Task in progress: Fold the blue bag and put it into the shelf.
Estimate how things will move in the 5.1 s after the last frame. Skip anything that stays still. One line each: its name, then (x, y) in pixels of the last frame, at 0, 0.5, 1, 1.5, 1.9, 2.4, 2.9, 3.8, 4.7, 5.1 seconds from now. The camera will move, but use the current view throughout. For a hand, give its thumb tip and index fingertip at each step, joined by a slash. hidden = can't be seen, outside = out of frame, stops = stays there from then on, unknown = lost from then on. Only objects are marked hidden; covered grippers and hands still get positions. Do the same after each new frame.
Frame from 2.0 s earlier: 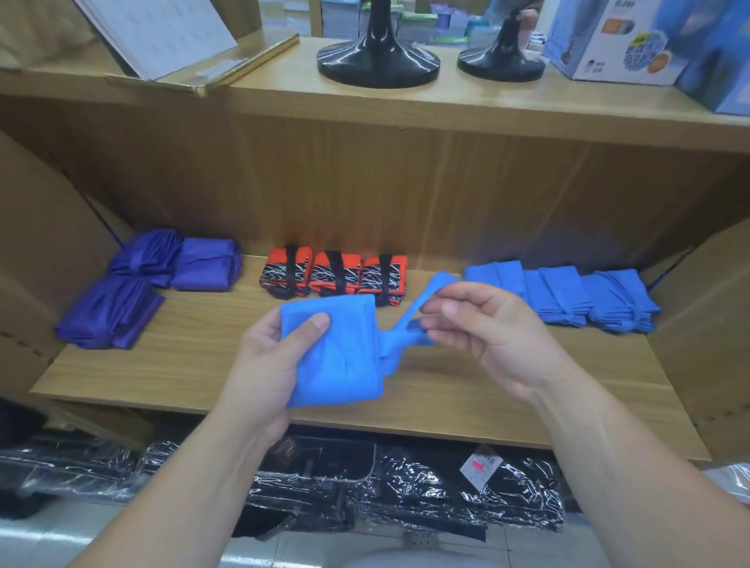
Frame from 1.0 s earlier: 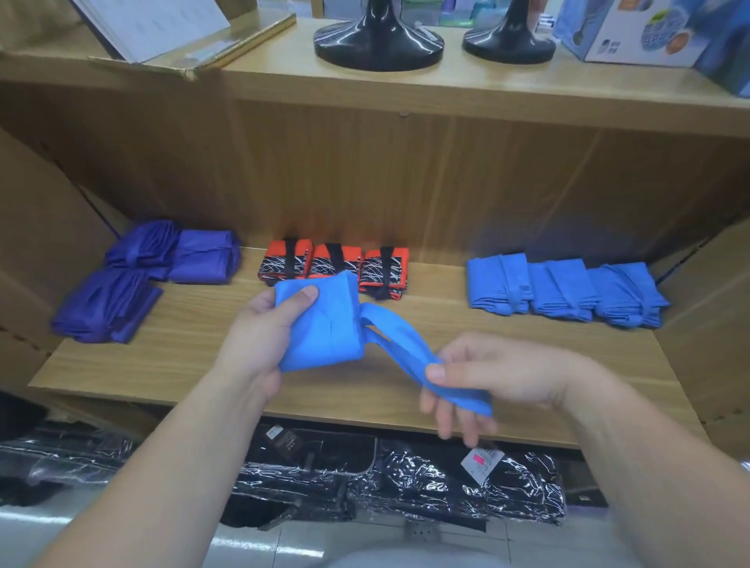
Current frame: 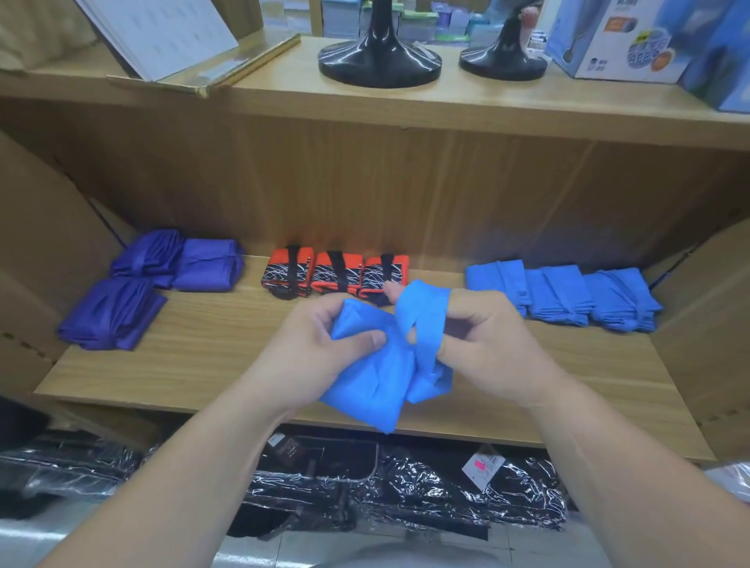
blue fabric bag: (377, 364) (375, 345) (372, 363) (378, 355) (382, 365) (383, 370) (376, 358) (367, 377) (380, 368) (378, 363)
left hand: (384, 338)/(378, 330) (377, 311)/(373, 306) (383, 338)/(376, 321) (361, 326)/(369, 306) (367, 334)/(380, 322) (384, 348)/(388, 345) (373, 319)/(370, 303) (368, 338)/(344, 345) (375, 331)/(385, 311) (392, 315)/(383, 300)
right hand: (412, 337)/(393, 322) (409, 348)/(391, 308) (392, 346)/(377, 316) (398, 337)/(390, 313) (410, 344)/(405, 336) (397, 352)/(388, 316) (387, 341)/(382, 309) (397, 327)/(399, 351) (388, 323)/(392, 322) (364, 341)/(388, 308)

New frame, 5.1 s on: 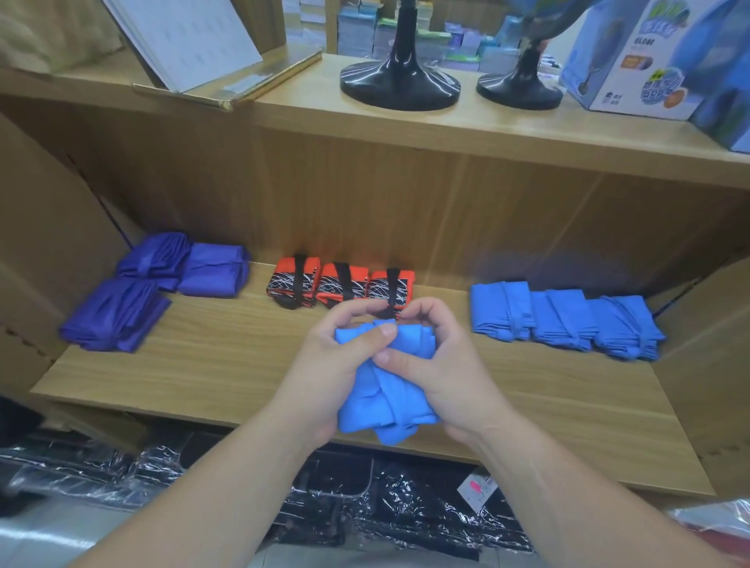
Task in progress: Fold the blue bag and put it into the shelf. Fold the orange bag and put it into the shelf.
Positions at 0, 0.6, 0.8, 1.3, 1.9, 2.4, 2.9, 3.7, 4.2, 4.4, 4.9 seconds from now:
blue fabric bag: (386, 382) (419, 370) (454, 371) (508, 369) (504, 367) (519, 362) stops
left hand: (401, 334)/(393, 318) (434, 357)/(413, 326) (462, 357)/(447, 325) (531, 388)/(505, 332) (532, 392)/(507, 345) (540, 382)/(521, 339) outside outside outside outside outside/(741, 520)
right hand: (372, 359)/(397, 326) (443, 343)/(446, 324) (481, 349)/(492, 322) (531, 367)/(544, 351) (541, 366)/(523, 345) (576, 401)/(568, 377) outside outside outside outside outside

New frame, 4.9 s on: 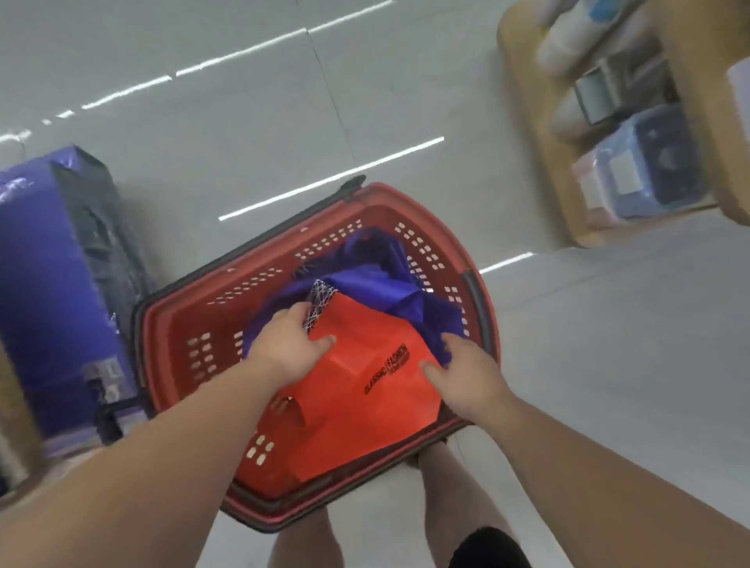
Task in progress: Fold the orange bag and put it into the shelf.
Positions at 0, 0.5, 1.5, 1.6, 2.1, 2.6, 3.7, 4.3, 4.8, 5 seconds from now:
left hand: (335, 338)/(309, 305) (347, 331)/(336, 330) unknown
right hand: (421, 362)/(439, 345) (407, 350)/(412, 353) unknown

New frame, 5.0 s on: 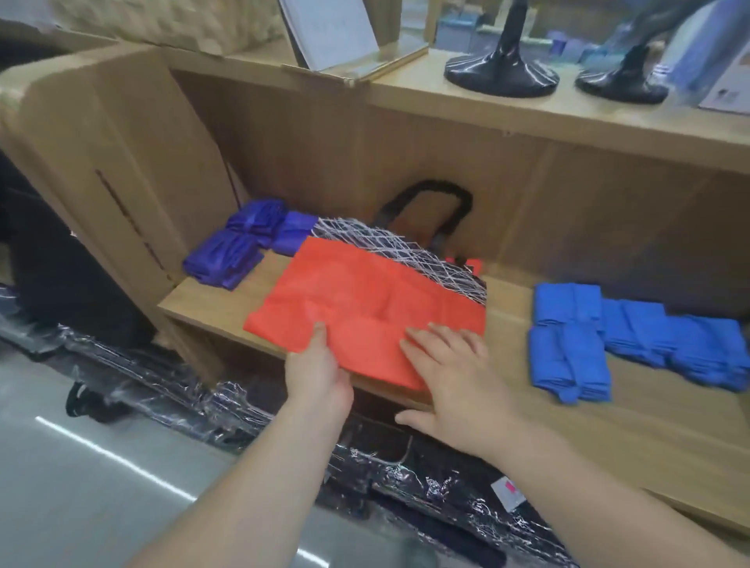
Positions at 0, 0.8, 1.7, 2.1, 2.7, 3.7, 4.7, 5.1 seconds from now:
orange bag with black handles: (375, 305) (419, 322) (380, 331) (372, 340) (380, 339) (358, 323) (387, 330) (375, 329)
left hand: (324, 323)/(324, 324) (329, 378)/(337, 361) (309, 333)/(315, 330) (294, 347)/(309, 329) (323, 317)/(307, 295) (293, 294)/(294, 291) (370, 308)/(386, 298) (394, 358)/(397, 340)
right hand: (400, 419)/(409, 354) (492, 382)/(465, 360) (439, 372)/(442, 356) (445, 406)/(442, 372) (455, 355)/(476, 331) (326, 369)/(353, 324) (405, 364)/(415, 347) (412, 368)/(428, 323)

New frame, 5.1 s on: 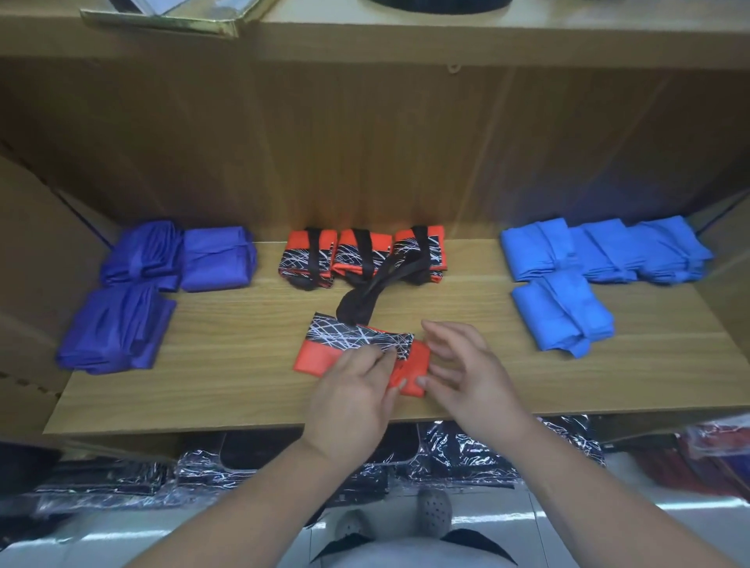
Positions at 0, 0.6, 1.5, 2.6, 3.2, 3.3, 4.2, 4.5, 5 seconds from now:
orange bag with black handles: (362, 351) (361, 353) (359, 379) (359, 375) (366, 371) (366, 377) (295, 349) (277, 360) (286, 326)
left hand: (399, 380)/(390, 354) (412, 420)/(401, 365) (372, 432)/(374, 389) (339, 354)/(342, 348) (350, 346)/(349, 342) (353, 351)/(354, 341) (286, 322)/(291, 337) (278, 325)/(281, 341) (277, 300)/(290, 298)
right hand: (419, 379)/(422, 325) (411, 391)/(397, 359) (393, 428)/(391, 397) (366, 352)/(380, 374) (359, 351)/(372, 331) (361, 360)/(375, 338) (383, 389)/(370, 366) (409, 371)/(411, 372) (379, 369)/(379, 416)

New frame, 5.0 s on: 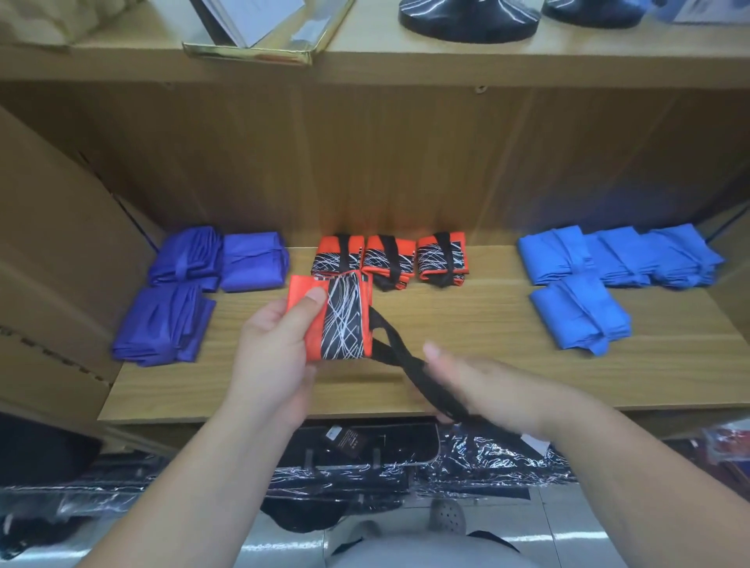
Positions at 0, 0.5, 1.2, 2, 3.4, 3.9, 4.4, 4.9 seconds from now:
orange bag with black handles: (333, 316) (352, 359) (353, 354) (379, 358) (358, 301) (356, 317) (377, 333) (374, 327)
left hand: (324, 294)/(336, 292) (348, 339)/(354, 341) (361, 331)/(354, 336) (396, 338)/(400, 335) (350, 272)/(365, 265) (360, 291)/(361, 299) (386, 307)/(385, 313) (392, 337)/(389, 286)
right hand: (424, 351)/(413, 403) (494, 248)/(419, 259) (418, 407)/(408, 414) (427, 339)/(429, 325) (448, 298)/(413, 311) (393, 362)/(385, 274) (396, 366)/(377, 295) (424, 353)/(376, 282)

